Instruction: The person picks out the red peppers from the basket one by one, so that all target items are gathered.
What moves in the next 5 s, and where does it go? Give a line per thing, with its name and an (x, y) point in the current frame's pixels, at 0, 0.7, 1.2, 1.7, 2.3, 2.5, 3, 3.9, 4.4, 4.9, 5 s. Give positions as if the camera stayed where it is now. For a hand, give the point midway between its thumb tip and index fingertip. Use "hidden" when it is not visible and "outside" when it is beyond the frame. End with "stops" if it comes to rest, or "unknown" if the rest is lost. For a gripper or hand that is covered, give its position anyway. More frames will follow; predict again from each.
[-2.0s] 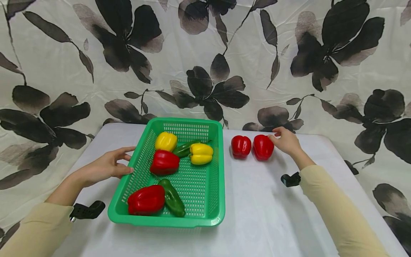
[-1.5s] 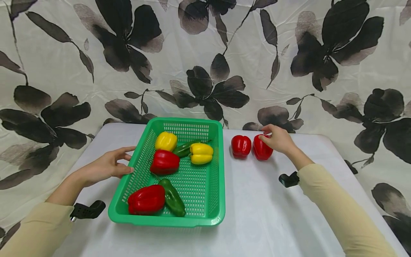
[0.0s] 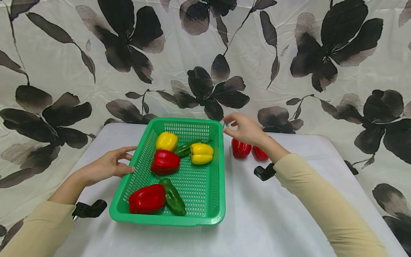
right hand: (218, 126) (192, 132) (181, 134) (174, 136) (167, 143) (165, 146) (160, 151) (155, 156) stops

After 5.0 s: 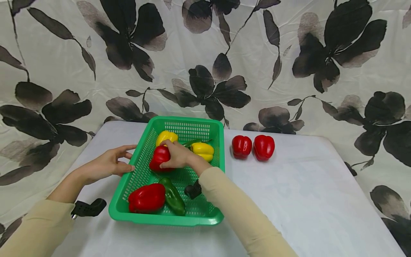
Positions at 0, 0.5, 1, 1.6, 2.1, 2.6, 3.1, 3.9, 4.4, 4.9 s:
red bell pepper: (162, 159) (165, 156) (165, 154) (170, 150) (176, 150) (191, 141) (204, 138) (227, 142) (237, 150) (240, 162)
right hand: (156, 154) (160, 151) (161, 148) (166, 145) (174, 145) (188, 136) (203, 133) (223, 137) (234, 145) (237, 157)

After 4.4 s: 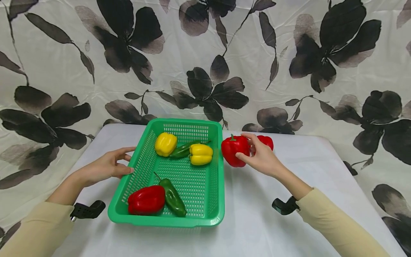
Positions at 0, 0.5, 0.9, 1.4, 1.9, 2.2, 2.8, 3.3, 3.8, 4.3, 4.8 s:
red bell pepper: (236, 151) (238, 162) (239, 169) (240, 175) stops
right hand: (233, 145) (236, 157) (237, 165) (237, 169) (239, 170) (240, 169) (244, 170) (243, 172) (244, 171) (245, 165) (242, 159)

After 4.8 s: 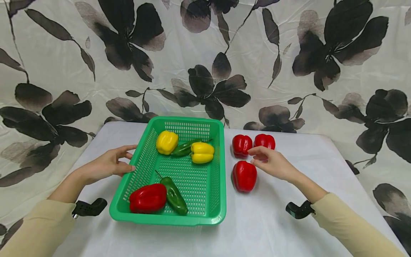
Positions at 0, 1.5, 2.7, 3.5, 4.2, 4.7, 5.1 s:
right hand: (244, 158) (209, 148) (172, 164) (152, 177) (145, 186) (139, 189) (139, 194)

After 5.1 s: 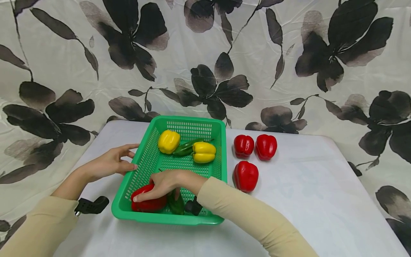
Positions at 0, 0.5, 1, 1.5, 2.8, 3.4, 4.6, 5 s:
red bell pepper: (149, 198) (149, 197) (151, 193) (155, 187) (182, 169) (199, 158) (236, 149) (248, 149)
right hand: (141, 193) (140, 191) (143, 188) (148, 183) (176, 168) (195, 158) (231, 150) (244, 151)

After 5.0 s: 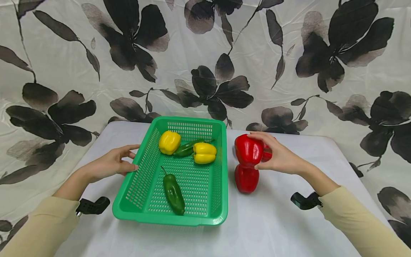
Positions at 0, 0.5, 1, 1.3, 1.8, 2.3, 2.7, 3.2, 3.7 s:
red bell pepper: (249, 150) (263, 156) (273, 163) (275, 169) (274, 174) (275, 176) stops
right hand: (245, 151) (258, 157) (267, 164) (268, 168) (267, 174) stops

